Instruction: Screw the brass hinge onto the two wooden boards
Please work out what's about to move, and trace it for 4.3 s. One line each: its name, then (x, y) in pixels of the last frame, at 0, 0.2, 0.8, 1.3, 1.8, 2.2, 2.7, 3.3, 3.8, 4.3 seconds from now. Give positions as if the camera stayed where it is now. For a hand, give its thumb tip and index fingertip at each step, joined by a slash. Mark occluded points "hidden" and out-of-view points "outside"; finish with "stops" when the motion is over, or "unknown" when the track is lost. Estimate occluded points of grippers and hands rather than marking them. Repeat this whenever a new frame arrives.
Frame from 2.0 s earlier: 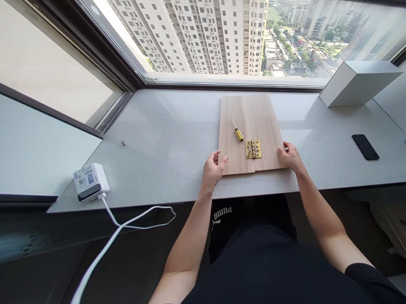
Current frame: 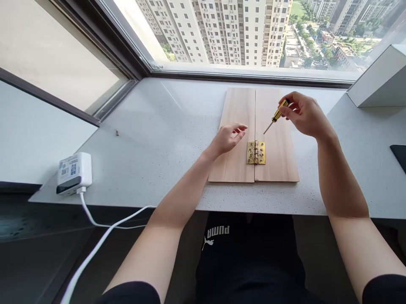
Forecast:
yellow and black screwdriver: (277, 115) (273, 122) (266, 123) (269, 123) (266, 126) (267, 129) (267, 130) (267, 129) (263, 125) (260, 128)
left hand: (245, 132)/(248, 129) (259, 135)/(263, 136) (259, 141)/(263, 143) (258, 144)/(262, 145) (258, 145)/(262, 145) (259, 145)/(261, 146) (262, 146)/(261, 147) (262, 146)/(260, 147) (262, 146)/(257, 145) unknown
right hand: (275, 109)/(277, 109) (270, 117)/(271, 115) (267, 119)/(264, 120) (270, 119)/(267, 120) (264, 127)/(259, 125) (268, 134)/(258, 133) (270, 138)/(259, 137) (267, 136)/(260, 136) (255, 123)/(251, 128) (252, 99)/(262, 129)

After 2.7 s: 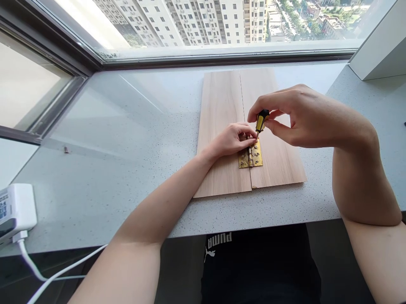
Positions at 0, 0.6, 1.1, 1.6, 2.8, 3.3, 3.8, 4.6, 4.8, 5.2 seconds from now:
yellow and black screwdriver: (260, 124) (261, 122) (254, 117) (250, 121) (250, 123) (259, 112) (261, 113) (263, 115) (264, 118) (260, 119)
right hand: (267, 134)/(250, 134) (261, 132)/(252, 133) (243, 115)/(238, 123) (230, 76)/(253, 122) (223, 102)/(257, 125) (238, 97)/(260, 109) (241, 106)/(260, 110) (247, 113)/(258, 112) (246, 105)/(265, 113) (246, 118)/(246, 114)

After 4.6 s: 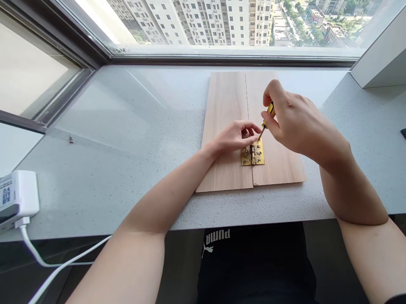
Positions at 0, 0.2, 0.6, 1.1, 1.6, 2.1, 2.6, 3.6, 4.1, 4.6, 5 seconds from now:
left hand: (256, 140)/(257, 136) (246, 125)/(250, 123) (247, 127)/(248, 128) (246, 125)/(249, 126) (247, 125)/(249, 124) (247, 125)/(248, 125) (247, 126)/(248, 126) (248, 127)/(249, 126) (247, 126)/(249, 126) (248, 126)/(249, 125) (253, 138)/(257, 134)
right hand: (253, 112)/(263, 113) (252, 105)/(270, 114) (251, 118)/(252, 114) (263, 117)/(257, 113) (267, 110)/(262, 110) (262, 110)/(260, 110) (263, 106)/(262, 113) (262, 100)/(279, 116) (268, 110)/(266, 113) (263, 113)/(269, 113) (261, 114)/(276, 112)

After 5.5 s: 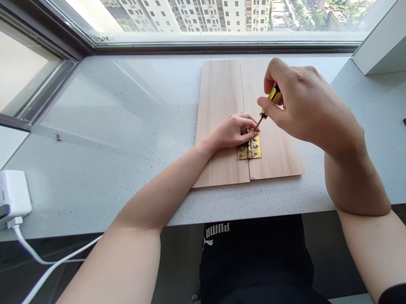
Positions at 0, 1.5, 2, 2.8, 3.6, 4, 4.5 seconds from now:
yellow and black screwdriver: (270, 102) (264, 104) (263, 111) (269, 104) (269, 102) (268, 104) (269, 110)
left hand: (258, 135)/(258, 136) (246, 123)/(251, 119) (248, 122)/(251, 120) (253, 133)/(255, 127) (257, 135)/(258, 132) stops
right hand: (266, 99)/(262, 99) (257, 108)/(255, 105) (253, 92)/(257, 103) (259, 96)/(264, 101) (259, 97)/(261, 99) (256, 102)/(257, 97) (256, 98)/(263, 99)

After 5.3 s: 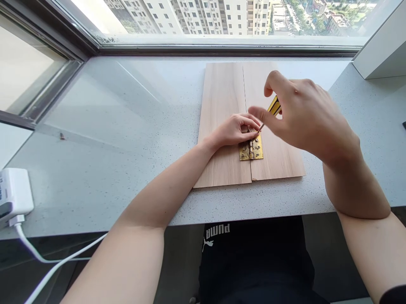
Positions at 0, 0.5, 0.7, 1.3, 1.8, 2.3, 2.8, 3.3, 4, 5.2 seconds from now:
yellow and black screwdriver: (273, 110) (272, 109) (275, 103) (281, 105) (277, 111) (271, 113) (271, 111) (277, 111) (279, 116) (277, 116)
small metal screw: (258, 133) (258, 132) (258, 129) (232, 109) hidden hidden hidden hidden hidden hidden
left hand: (260, 136)/(258, 135) (260, 136)/(260, 135) (261, 132)/(259, 131) (237, 111)/(235, 105) (234, 108)/(233, 106) stops
right hand: (259, 111)/(264, 106) (268, 111)/(262, 108) (272, 104)/(266, 101) (276, 103)/(276, 100) (268, 111)/(269, 112) (259, 115)/(259, 113) (262, 108)/(261, 107) (266, 104)/(272, 104) (266, 101)/(279, 110) (271, 119)/(269, 111)

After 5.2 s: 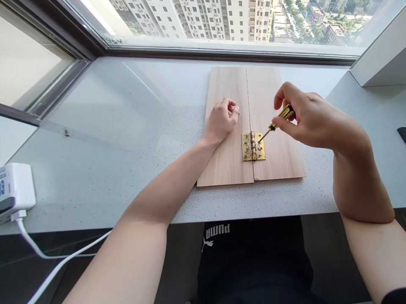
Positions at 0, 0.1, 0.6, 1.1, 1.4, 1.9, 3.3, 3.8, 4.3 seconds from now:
right hand: (274, 121)/(272, 114) (271, 124)/(270, 116) (268, 107)/(272, 117) (269, 105)/(272, 110) (272, 119)/(271, 110) (270, 119)/(269, 111) (271, 110)/(275, 107) (273, 120)/(271, 110) (269, 115)/(270, 112)

